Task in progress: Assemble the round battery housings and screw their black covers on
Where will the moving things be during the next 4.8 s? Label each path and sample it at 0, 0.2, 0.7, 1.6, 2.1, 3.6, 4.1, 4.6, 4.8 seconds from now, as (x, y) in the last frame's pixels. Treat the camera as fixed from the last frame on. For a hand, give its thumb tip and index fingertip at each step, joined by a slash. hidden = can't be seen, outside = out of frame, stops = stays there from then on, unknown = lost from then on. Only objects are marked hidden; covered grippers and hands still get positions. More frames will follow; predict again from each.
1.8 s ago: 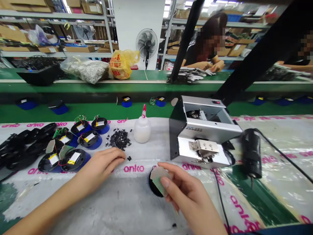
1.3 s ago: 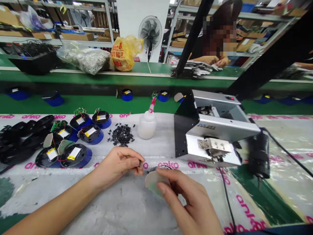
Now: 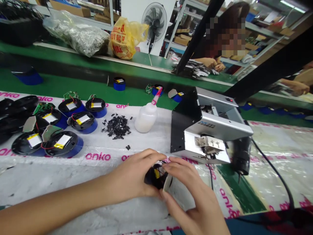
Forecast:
green circuit board: (167, 183) (173, 182) (169, 189) (172, 167) (162, 171) (162, 169) (161, 170) stops
round black cover: hidden hidden hidden hidden hidden hidden (248, 155) (267, 205) (192, 172)
left hand: (163, 201)/(169, 161) (165, 194)/(168, 162) (164, 162)/(164, 162) (165, 163)/(168, 160) (162, 167)/(167, 162) (169, 167)/(158, 159) unknown
right hand: (169, 188)/(164, 171) (173, 188)/(173, 172) (167, 191)/(171, 175) (170, 172)/(170, 157) (164, 181)/(163, 169) (182, 184)/(181, 175) (234, 164)/(229, 165) (233, 232)/(234, 191) (180, 186)/(181, 174)

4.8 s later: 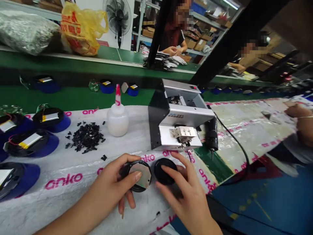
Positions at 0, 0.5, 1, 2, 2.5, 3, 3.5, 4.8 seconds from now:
round blue and black battery housing: (136, 176) (133, 179) (133, 180) (133, 178) (126, 179) (124, 178) (120, 179) (135, 170)
round black cover: (165, 171) (147, 181) (163, 182) (144, 189) (134, 182) (133, 180) (132, 181) (138, 170)
black electric screwdriver: (211, 133) (211, 133) (211, 133) (211, 133) (211, 133) hidden hidden (281, 133)
left hand: (145, 170)/(141, 162) (141, 172)/(134, 169) (139, 175)/(138, 166) (138, 177)/(142, 169) (126, 183)/(142, 173) (124, 178)/(133, 176) (115, 188)/(133, 177) (150, 166)/(142, 157)
right hand: (162, 183)/(162, 170) (153, 197)/(152, 165) (159, 198)/(163, 171) (155, 190)/(137, 185) (142, 191)/(125, 171) (142, 187)/(125, 167) (140, 189)/(126, 171) outside/(267, 119)

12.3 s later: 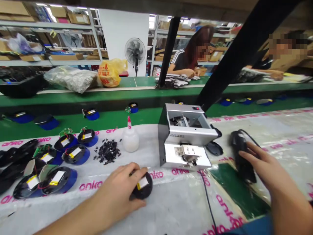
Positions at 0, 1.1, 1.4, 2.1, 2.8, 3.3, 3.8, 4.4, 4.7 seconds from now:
round blue and black battery housing: (141, 185) (129, 182) (130, 183) (132, 186) (132, 186) (132, 186) (138, 184) stops
green circuit board: hidden (124, 184) (123, 191) (132, 177) (128, 179) (134, 181) (147, 186) (151, 190) (150, 191)
small black plastic piece: hidden hidden hidden (120, 174) hidden hidden hidden (149, 179) (148, 177)
left hand: (140, 205)/(148, 172) (112, 164)/(120, 161) (109, 165)/(115, 167) (121, 175)/(121, 171) (123, 177)/(123, 172) (129, 178)/(128, 167) (144, 204)/(149, 170) (142, 181)/(146, 189) (142, 181)/(144, 175)
right hand: (243, 146)/(245, 143) (128, 193)/(119, 188) (124, 192)/(121, 180) (133, 172)/(129, 170) (131, 181)/(127, 174) (138, 186)/(125, 169) (148, 193)/(143, 177) (148, 192)/(153, 177) (148, 193)/(150, 177)

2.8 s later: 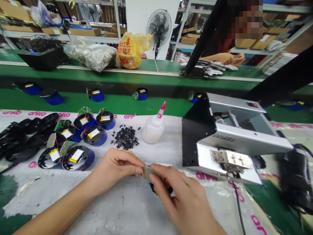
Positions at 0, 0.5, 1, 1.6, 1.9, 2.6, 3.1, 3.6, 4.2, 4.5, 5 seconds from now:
round blue and black battery housing: (159, 187) (159, 187) (161, 181) (161, 183) (159, 181) (154, 181) (159, 184) (162, 186) (163, 187) stops
green circuit board: (152, 174) (159, 179) (174, 188) (176, 191) (174, 191) (160, 181) (163, 186) (165, 189) (166, 186) stops
left hand: (145, 170)/(145, 165) (155, 176)/(152, 161) (166, 204)/(173, 168) (166, 179)/(169, 188) (165, 178)/(166, 171) (161, 213)/(167, 169) (161, 201)/(170, 170) (162, 195)/(172, 172) (168, 192)/(174, 171) (171, 194)/(174, 172) (177, 190)/(166, 169)
right hand: (155, 178)/(151, 169) (163, 184)/(150, 163) (173, 194)/(171, 176) (172, 193)/(178, 176) (171, 194)/(174, 176) (165, 195)/(157, 185) (171, 201)/(160, 193) (175, 203)/(162, 195) (172, 198)/(161, 190) (171, 195)/(167, 179) (273, 185)/(253, 169)

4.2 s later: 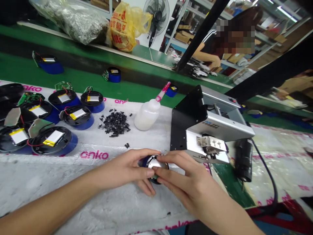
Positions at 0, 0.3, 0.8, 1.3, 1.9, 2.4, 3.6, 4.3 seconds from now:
black electric screwdriver: (244, 159) (244, 159) (244, 159) (244, 159) (244, 159) (244, 159) (244, 159) outside
round blue and black battery housing: (155, 168) (156, 168) (154, 168) (153, 169) (154, 171) (154, 170) (148, 168) (156, 171)
round black cover: hidden hidden hidden (267, 163) (184, 182) (178, 179) (156, 173) (160, 172)
left hand: (160, 172)/(164, 155) (162, 174)/(164, 156) (167, 170)/(155, 154) (168, 171)/(154, 154) (165, 174)/(159, 163) (164, 173)/(159, 163) (162, 173)/(159, 161) (172, 174)/(157, 157)
right hand: (163, 177)/(153, 171) (161, 175)/(159, 161) (243, 160)/(230, 150) (239, 161)/(252, 147) (168, 195)/(184, 165) (167, 190)/(177, 168) (164, 183)/(158, 158) outside

